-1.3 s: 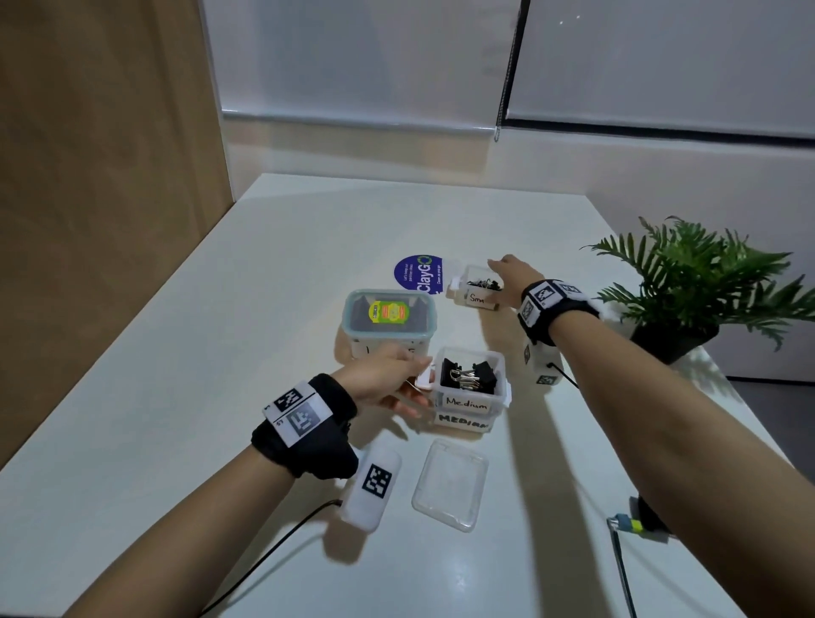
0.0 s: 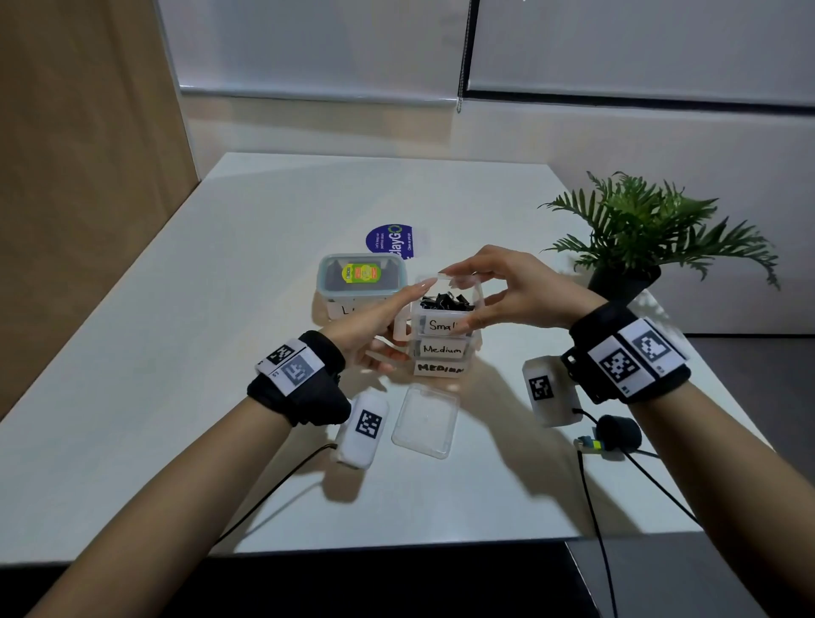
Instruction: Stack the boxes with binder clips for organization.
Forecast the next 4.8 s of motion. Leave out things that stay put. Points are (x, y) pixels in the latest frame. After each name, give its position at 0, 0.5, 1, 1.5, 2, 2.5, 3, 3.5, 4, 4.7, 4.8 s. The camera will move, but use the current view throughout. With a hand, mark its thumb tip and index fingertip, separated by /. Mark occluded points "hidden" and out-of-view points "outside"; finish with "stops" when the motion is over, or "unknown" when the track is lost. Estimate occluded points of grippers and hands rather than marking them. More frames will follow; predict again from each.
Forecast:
clear plastic lid: (425, 420) (425, 420) (425, 420) (425, 420) (425, 420) (425, 420) (425, 420) (425, 420) (423, 420) (435, 407) (448, 344)
left hand: (430, 278)/(435, 322) (436, 286)/(430, 323) (439, 289)/(416, 311) (443, 290)/(409, 304) (444, 286)/(417, 300) (442, 282)/(413, 303) (437, 284)/(408, 312) (415, 277)/(409, 302) (407, 292)/(411, 313) (407, 253)/(408, 304) (397, 240)/(407, 304)
right hand: (455, 327)/(443, 272) (467, 279)/(482, 288) (469, 288)/(488, 323) (464, 284)/(480, 307) (462, 283)/(467, 314) (463, 285)/(492, 298) (483, 288)/(495, 250) (448, 353)/(454, 346) (459, 442)/(408, 403) (455, 449)/(436, 388) (443, 391)/(439, 317)

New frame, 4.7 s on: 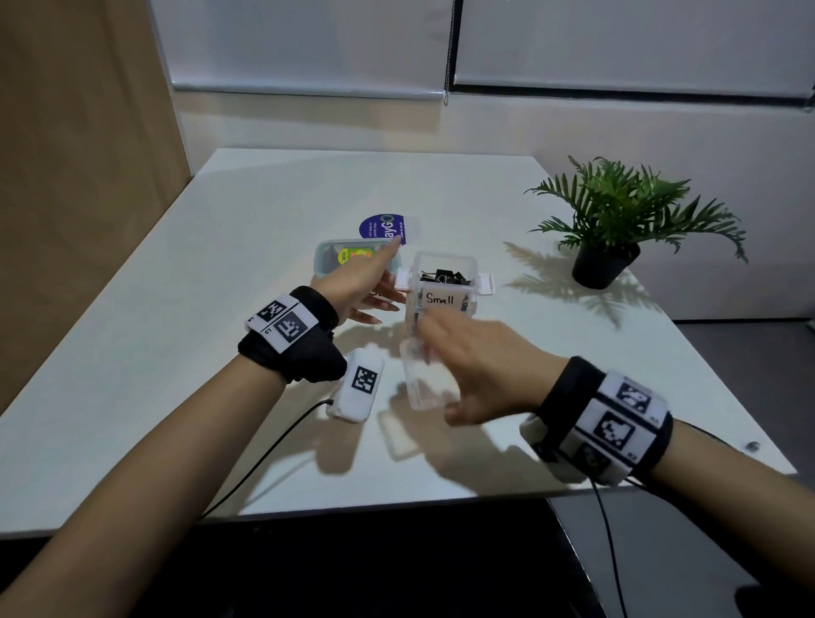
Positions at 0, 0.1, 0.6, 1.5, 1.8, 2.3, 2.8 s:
clear box of binder clips labeled Small: (443, 283) (443, 283) (443, 283) (449, 281) (454, 274) (464, 258) (464, 258)
clear plastic lid: (430, 372) (442, 310) (444, 262) (450, 263) (456, 256) (464, 241) (464, 241)
left hand: (401, 233)/(403, 282) (391, 220)/(401, 282) (405, 204)/(407, 284) (428, 252)/(410, 265) (436, 246)/(400, 235) (421, 236)/(409, 224) (412, 288)/(396, 255)
right hand: (450, 411)/(431, 357) (438, 355)/(432, 288) (424, 303)/(437, 240) (464, 245)/(456, 282) (478, 242)/(481, 290) (483, 237)/(489, 226) (463, 258)/(450, 228)

